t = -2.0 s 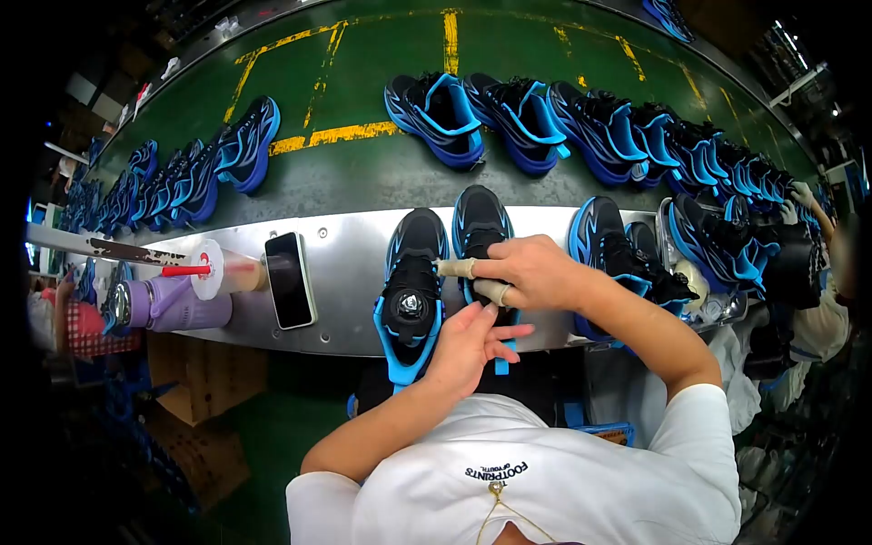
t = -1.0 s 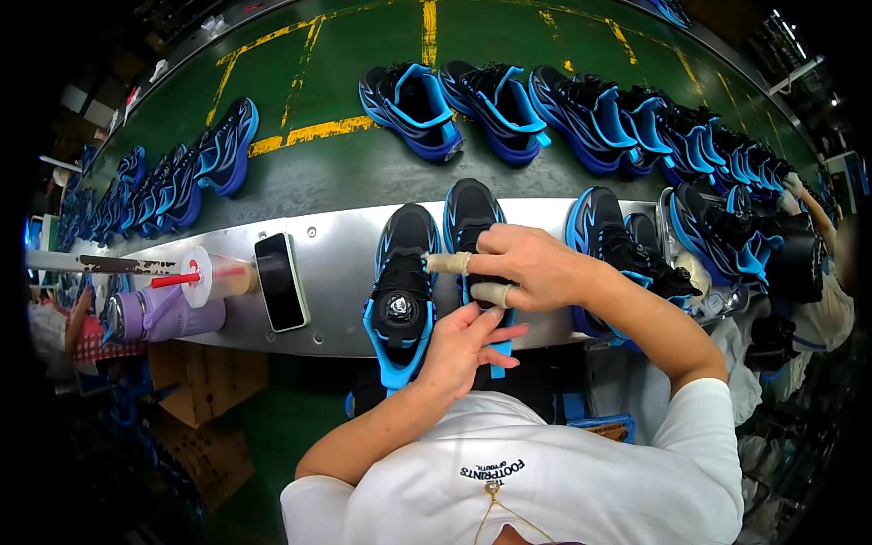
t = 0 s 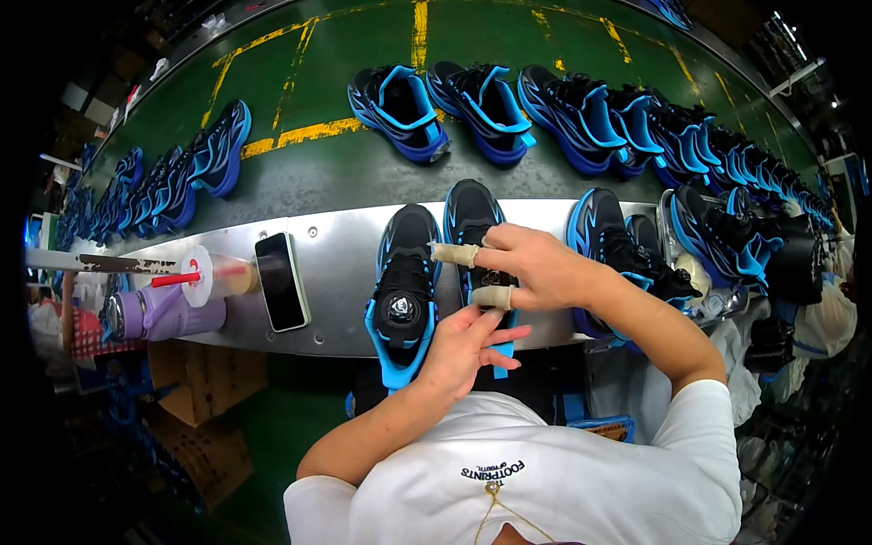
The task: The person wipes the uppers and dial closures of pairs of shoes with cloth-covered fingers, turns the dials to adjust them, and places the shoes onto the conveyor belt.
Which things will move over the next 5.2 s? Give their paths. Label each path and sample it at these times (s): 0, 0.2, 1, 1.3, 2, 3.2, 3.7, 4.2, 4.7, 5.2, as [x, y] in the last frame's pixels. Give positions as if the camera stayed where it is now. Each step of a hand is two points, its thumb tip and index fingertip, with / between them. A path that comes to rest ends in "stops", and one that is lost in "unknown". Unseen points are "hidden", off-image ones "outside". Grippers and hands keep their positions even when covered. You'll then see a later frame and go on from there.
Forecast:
black and blue dial sneaker: [405, 289] [405, 289] [405, 289] [405, 289] [445, 289] [461, 296] [468, 301] [476, 298] [489, 287] [502, 292]
black and blue dial sneaker: [478, 259] [483, 260] [510, 270] [513, 271] [591, 259] stops
left hand: [497, 307]/[510, 304] [502, 305]/[516, 302] [531, 292]/[523, 262] [516, 294]/[535, 265] [459, 333]/[482, 309] [489, 322]/[489, 275] [500, 327]/[506, 287] [524, 323]/[495, 302] [564, 389]/[563, 360] [529, 341]/[542, 332]
right hand: [482, 292]/[454, 263] [478, 289]/[459, 246] [522, 311]/[519, 242] [540, 279]/[537, 225] [446, 238]/[441, 189] [438, 247]/[423, 216] [446, 250]/[431, 220] [456, 245]/[440, 218] [503, 231]/[483, 210] [546, 320]/[520, 300]

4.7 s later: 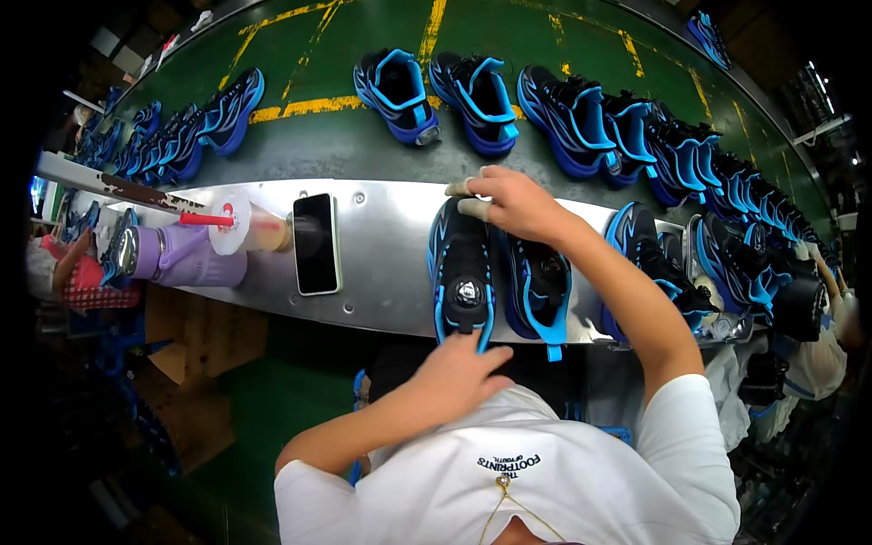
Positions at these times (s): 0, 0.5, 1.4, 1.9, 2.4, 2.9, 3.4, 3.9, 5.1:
black and blue dial sneaker: [462, 272] [472, 278] [499, 281] [513, 286] [524, 280] [538, 278] [414, 74] [354, 99] [354, 99]
black and blue dial sneaker: [537, 270] [537, 270] [537, 270] [537, 270] [584, 268] [583, 270] [477, 110] [410, 80] [410, 80]
black and blue dial sneaker: [396, 95] [396, 95] [396, 95] [396, 95] [396, 95] [394, 90] [514, 93] [516, 200] [515, 254]
black and blue dial sneaker: [474, 102] [474, 102] [474, 102] [474, 102] [474, 102] [471, 89] [576, 105] [596, 216] [591, 267]
left hand: [505, 381]/[509, 351] [472, 324]/[490, 319] [517, 298]/[485, 290] [490, 328]/[498, 360] [571, 373]/[583, 337] [582, 358]/[590, 330] [462, 128]/[441, 116] [528, 230]/[547, 183] [535, 291]/[542, 275]
right hand: [466, 215]/[451, 192] [493, 306]/[468, 281] [506, 320]/[505, 269] [514, 313]/[505, 282] [502, 158]/[501, 103] [432, 135]/[437, 113] [549, 134]/[554, 120] [571, 311]/[563, 276] [584, 312]/[585, 287]

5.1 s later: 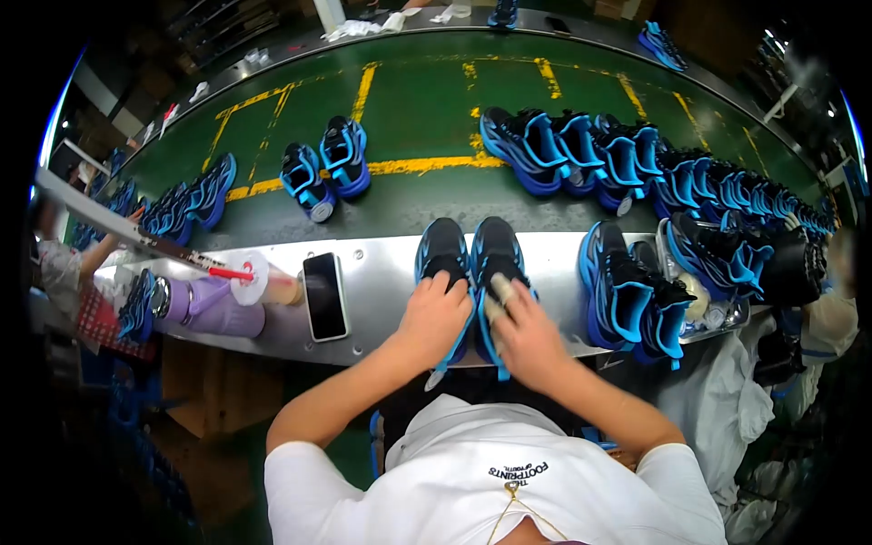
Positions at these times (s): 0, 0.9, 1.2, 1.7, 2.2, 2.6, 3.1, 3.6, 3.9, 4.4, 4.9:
black and blue dial sneaker: [443, 289] [446, 290] [448, 288] [453, 287] [458, 281] [462, 282] stops
black and blue dial sneaker: [500, 289] [503, 292] [509, 289] [512, 289] [513, 284] stops
left hand: [455, 318]/[460, 303] [464, 310]/[471, 293] [464, 313]/[467, 292] [470, 308]/[471, 288] [474, 302]/[477, 284] [522, 313]/[531, 321] [523, 313]/[533, 320] [528, 319]/[535, 321] [472, 290]/[478, 273] [474, 290]/[472, 268] [471, 304]/[477, 269]
right hand: [499, 331]/[492, 308] [517, 314]/[507, 292] [516, 312]/[494, 276] [500, 303]/[485, 273] [509, 292]/[490, 262] [511, 304]/[488, 276] [510, 296]/[492, 265] [508, 297]/[492, 270] [512, 246]/[511, 217] [443, 243]/[438, 216] [444, 242]/[437, 217]

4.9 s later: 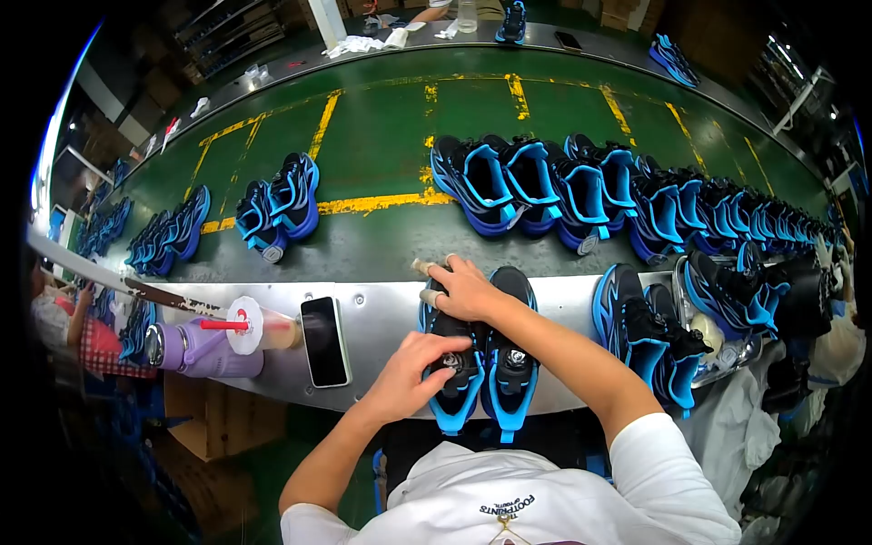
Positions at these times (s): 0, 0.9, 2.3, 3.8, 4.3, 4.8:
black and blue dial sneaker: [451, 347] [457, 353] [470, 339] [333, 214] stops
black and blue dial sneaker: [511, 350] [511, 350] [530, 350] [386, 186] stops
black and blue dial sneaker: [474, 184] [474, 184] [474, 184] [501, 361] [512, 361] [520, 356]
black and blue dial sneaker: [531, 184] [531, 184] [531, 184] [555, 343] [569, 342] [574, 338]
left hand: [454, 377]/[461, 337] [465, 380]/[459, 351] [510, 423]/[517, 401] [505, 371]/[522, 348] [507, 383]/[524, 361] [513, 386]/[536, 351]
right hand: [426, 296]/[418, 265] [429, 297]/[422, 270] [458, 266]/[448, 253] [557, 361]/[540, 334] [573, 362]/[558, 339] [572, 377]/[559, 345]

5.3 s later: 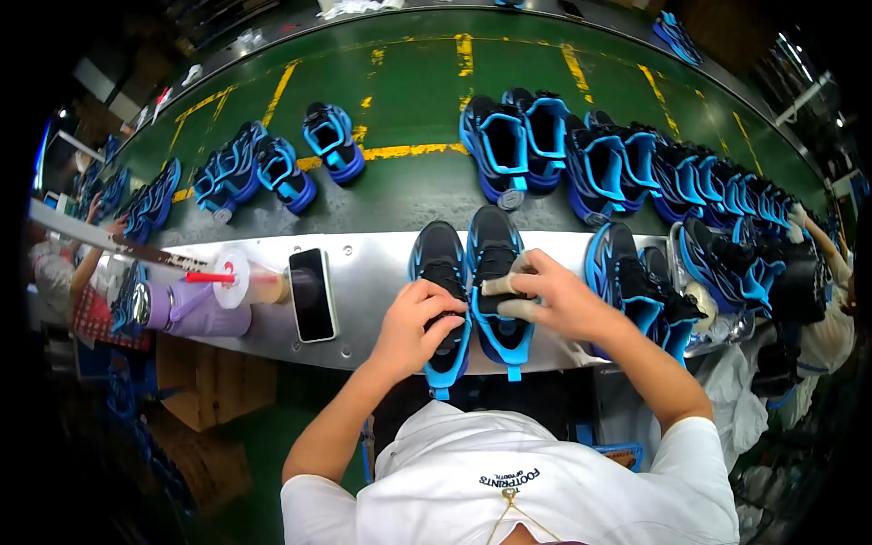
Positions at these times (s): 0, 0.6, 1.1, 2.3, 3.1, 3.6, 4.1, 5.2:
black and blue dial sneaker: [441, 302] [451, 302] [461, 301] [484, 301] [504, 298] [504, 298] [504, 298] [544, 299]
black and blue dial sneaker: [500, 289] [515, 287] [524, 288] [560, 287] [570, 279] [576, 278] [587, 277] [611, 290]
left hand: [456, 321]/[460, 304] [463, 323]/[470, 303] [481, 320]/[481, 302] [501, 314]/[498, 294] [563, 326]/[573, 325] [573, 322]/[584, 327] [583, 318]/[593, 326] [555, 316]/[556, 279]
right hand: [508, 314]/[493, 291] [522, 315]/[507, 286] [518, 318]/[505, 302] [549, 304]/[518, 279] [559, 308]/[528, 279] [564, 306]/[544, 286] [583, 307]/[557, 287] [584, 262]/[569, 236]

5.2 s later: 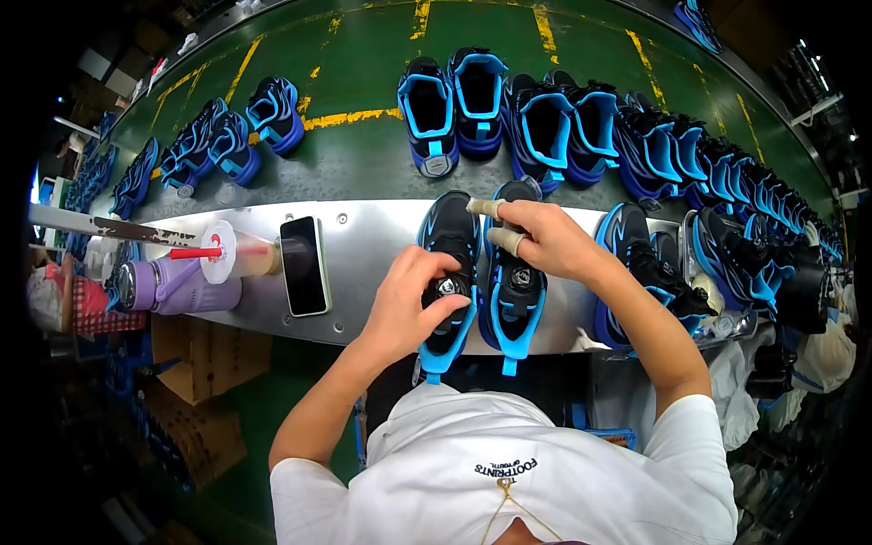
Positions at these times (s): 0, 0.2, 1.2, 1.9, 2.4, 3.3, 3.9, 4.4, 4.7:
black and blue dial sneaker: [447, 279] [449, 281] [470, 282] [484, 281] [503, 276] [307, 99] [311, 120] stops
black and blue dial sneaker: [515, 275] [518, 275] [538, 275] [549, 275] [567, 283] [369, 88] [386, 94] stops
black and blue dial sneaker: [428, 116] [428, 116] [428, 116] [428, 116] [428, 116] [428, 116] [497, 244] [511, 283] [515, 281]
black and blue dial sneaker: [478, 101] [478, 101] [478, 101] [478, 101] [478, 101] [476, 99] [556, 238] [572, 271] [573, 273]
left hand: [455, 301]/[458, 256] [460, 302]/[465, 258] [479, 315]/[479, 266] [503, 301]/[480, 283] [513, 354]/[516, 314] [358, 129]/[344, 105] [518, 331]/[514, 318] [509, 296]/[537, 268] [525, 299]/[531, 263]
right hand: [496, 238]/[478, 205] [499, 238]/[481, 205] [519, 238]/[499, 207] [507, 237]/[493, 210] [536, 205]/[532, 184] [512, 134]/[505, 104] [584, 309]/[571, 289] [594, 277]/[587, 244] [595, 284]/[581, 252]

